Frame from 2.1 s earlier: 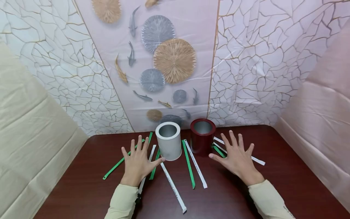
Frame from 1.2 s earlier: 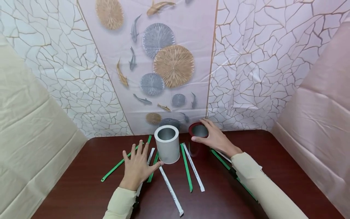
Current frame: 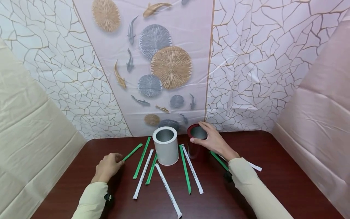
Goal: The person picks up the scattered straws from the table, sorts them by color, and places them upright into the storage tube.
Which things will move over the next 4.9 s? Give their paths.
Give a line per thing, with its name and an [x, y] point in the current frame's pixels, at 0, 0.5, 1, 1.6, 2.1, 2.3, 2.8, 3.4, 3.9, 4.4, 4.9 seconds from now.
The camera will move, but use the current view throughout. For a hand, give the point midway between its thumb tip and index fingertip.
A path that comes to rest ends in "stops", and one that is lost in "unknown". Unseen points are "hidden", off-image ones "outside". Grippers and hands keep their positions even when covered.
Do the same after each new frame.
green wrapped straw: [124, 159] [123, 161] [126, 149] [154, 122] [179, 104] [185, 113] [195, 124] stops
green wrapped straw: [142, 158] [142, 158] [142, 158] [142, 158] [142, 158] [142, 158] [142, 158] [142, 158] [142, 156] [139, 156] [137, 138]
left hand: [127, 159] [125, 162] [128, 153] [158, 124] [185, 107] [190, 113] [182, 117] [143, 134] [145, 155] [142, 158] [140, 140]

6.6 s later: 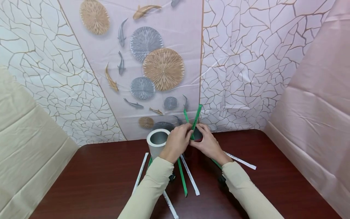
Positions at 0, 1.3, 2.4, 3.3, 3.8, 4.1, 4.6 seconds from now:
green wrapped straw: [150, 162] [150, 162] [142, 164] [147, 107] [178, 115] [182, 119] [182, 124]
left hand: [197, 128] [152, 148] [148, 157] [163, 110] [184, 116] [188, 124] [183, 123]

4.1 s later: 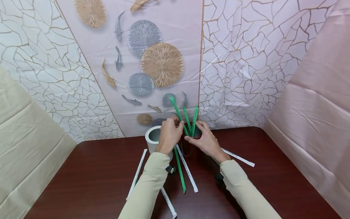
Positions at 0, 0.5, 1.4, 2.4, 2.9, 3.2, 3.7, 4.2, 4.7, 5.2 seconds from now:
green wrapped straw: [180, 117] [187, 124] stops
green wrapped straw: [180, 168] [180, 168] [179, 168] [178, 163] [181, 124] [187, 102] [199, 118] [203, 126] stops
left hand: [187, 122] [182, 120] [182, 167] [179, 163] [184, 129] [191, 109] [198, 127] [195, 125] [177, 119] [192, 126]

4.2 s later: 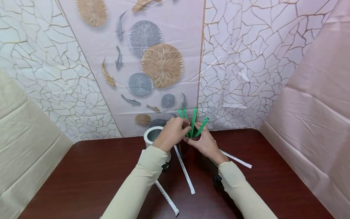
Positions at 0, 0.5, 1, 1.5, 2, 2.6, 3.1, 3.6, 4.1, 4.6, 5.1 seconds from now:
green wrapped straw: hidden [222, 174] [222, 174] [222, 174] [222, 174] [227, 174] [231, 141] [211, 96] [190, 119] [181, 127] [181, 127]
left hand: [194, 126] [177, 120] [191, 127] [199, 129] [199, 129] stops
right hand: [191, 129] [192, 129] [199, 123] [210, 122] [224, 168] [232, 176] [234, 147] [213, 111] [195, 127] [196, 123] [213, 126]

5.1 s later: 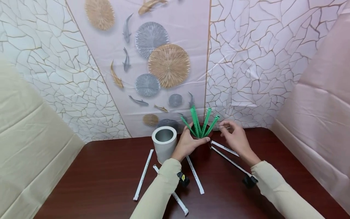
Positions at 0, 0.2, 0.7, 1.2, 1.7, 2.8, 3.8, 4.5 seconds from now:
white wrapped straw: [232, 152] [232, 152] hidden hidden hidden [236, 154] [219, 102] [159, 121]
left hand: [203, 128] [204, 128] [200, 126] [185, 115] [172, 130] stops
right hand: [221, 125] [217, 127] [206, 129] [204, 129] [205, 130] [238, 153] [221, 106] [165, 128]

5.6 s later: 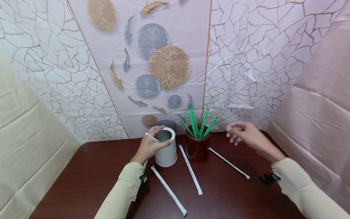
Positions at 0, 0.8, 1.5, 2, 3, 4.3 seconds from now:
white wrapped straw: [229, 163] [229, 162] [226, 123] [183, 97] [161, 120] [152, 132]
right hand: [229, 130] [225, 158] [227, 119] [186, 100] [164, 120] [189, 162]

